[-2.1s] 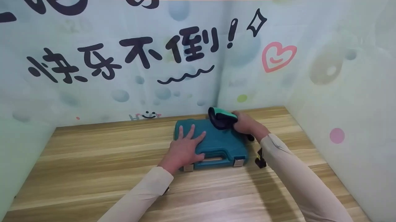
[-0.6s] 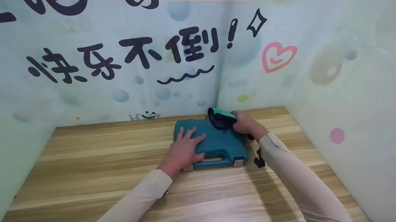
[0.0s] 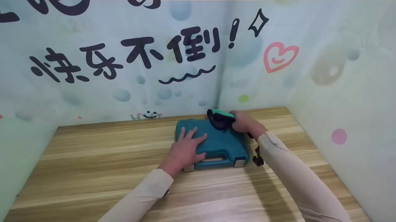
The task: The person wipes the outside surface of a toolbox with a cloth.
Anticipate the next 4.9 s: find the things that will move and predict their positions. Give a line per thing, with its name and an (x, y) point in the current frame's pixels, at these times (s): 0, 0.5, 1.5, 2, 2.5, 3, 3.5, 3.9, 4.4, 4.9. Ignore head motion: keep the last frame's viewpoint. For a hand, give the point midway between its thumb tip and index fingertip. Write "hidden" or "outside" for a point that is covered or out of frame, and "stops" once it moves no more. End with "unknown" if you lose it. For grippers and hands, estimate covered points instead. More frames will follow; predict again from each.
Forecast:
green cloth with black trim: (224, 120) (223, 120) (221, 119) (218, 120) (216, 120) (210, 121) (201, 121) (198, 121) (193, 122) (190, 122)
right hand: (230, 115) (229, 116) (226, 115) (220, 115) (215, 115) (208, 116) (198, 117) (194, 116) (190, 118) (187, 118)

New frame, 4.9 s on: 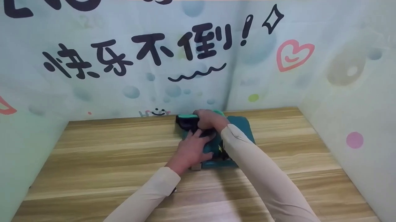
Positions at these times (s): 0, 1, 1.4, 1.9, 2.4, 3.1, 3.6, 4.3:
green cloth with black trim: (198, 120) (198, 121) (198, 120) (196, 121) (200, 120) (220, 117) (231, 116) (220, 118)
left hand: (213, 139) (210, 146) stops
right hand: (195, 116) (196, 115) (195, 114) (193, 116) (197, 114) (222, 111) (237, 113) (222, 115)

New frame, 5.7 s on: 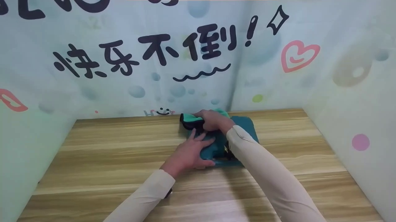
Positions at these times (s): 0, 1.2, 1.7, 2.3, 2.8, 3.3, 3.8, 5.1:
green cloth with black trim: (202, 120) (198, 118) (193, 104) (185, 121) (172, 121) (156, 125) (165, 125) (182, 135)
left hand: (214, 146) (210, 141) (176, 113) (177, 110) (164, 112) (149, 114) (162, 118) (185, 130)
right hand: (198, 116) (201, 106) (200, 99) (191, 109) (204, 110) (227, 117) (230, 126) (230, 125)

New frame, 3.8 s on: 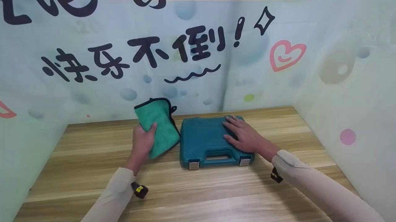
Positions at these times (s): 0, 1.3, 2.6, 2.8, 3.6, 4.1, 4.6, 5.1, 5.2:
green cloth with black trim: (158, 127) (176, 136) (176, 150) (176, 139) (178, 127) (177, 142) (177, 158) (176, 154) (176, 152)
left hand: (155, 120) (178, 131) (178, 141) (179, 132) (180, 121) (180, 136) (179, 150) (180, 149) (180, 146)

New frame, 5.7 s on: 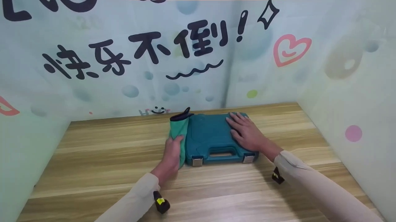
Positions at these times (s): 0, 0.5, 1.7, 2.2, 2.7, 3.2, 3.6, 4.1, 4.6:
teal plastic toolbox: (221, 138) (221, 138) (221, 138) (221, 138) (221, 138) (221, 138) (221, 138) (222, 135) (222, 129)
green cloth with black trim: (179, 136) (175, 124) (221, 125) (222, 120) (246, 107) (257, 110) (258, 111) (266, 110) (281, 105)
left hand: (182, 131) (174, 116) (208, 109) (210, 103) (219, 126) (228, 159) (228, 156) (231, 149) (232, 127)
right hand: (228, 120) (227, 121) (223, 112) (225, 112) (252, 98) (264, 100) (265, 100) (276, 100) (290, 95)

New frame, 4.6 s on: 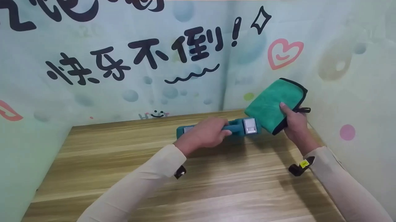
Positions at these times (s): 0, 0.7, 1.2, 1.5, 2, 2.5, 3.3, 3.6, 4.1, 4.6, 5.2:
teal plastic toolbox: (218, 130) (205, 133) (200, 144) (205, 147) (207, 150) (208, 145) stops
green cloth with black trim: (277, 106) (272, 106) (263, 109) (251, 114) (222, 137) (221, 140) (225, 148) (225, 144) (221, 131) (217, 122) (200, 123)
left hand: (228, 128) (201, 107) (185, 118) (182, 130) (185, 142) (196, 154) stops
right hand: (284, 97) (278, 97) (267, 99) (251, 108) (229, 132) (226, 139) (225, 155) (224, 144) (220, 130) (210, 119) (189, 122)

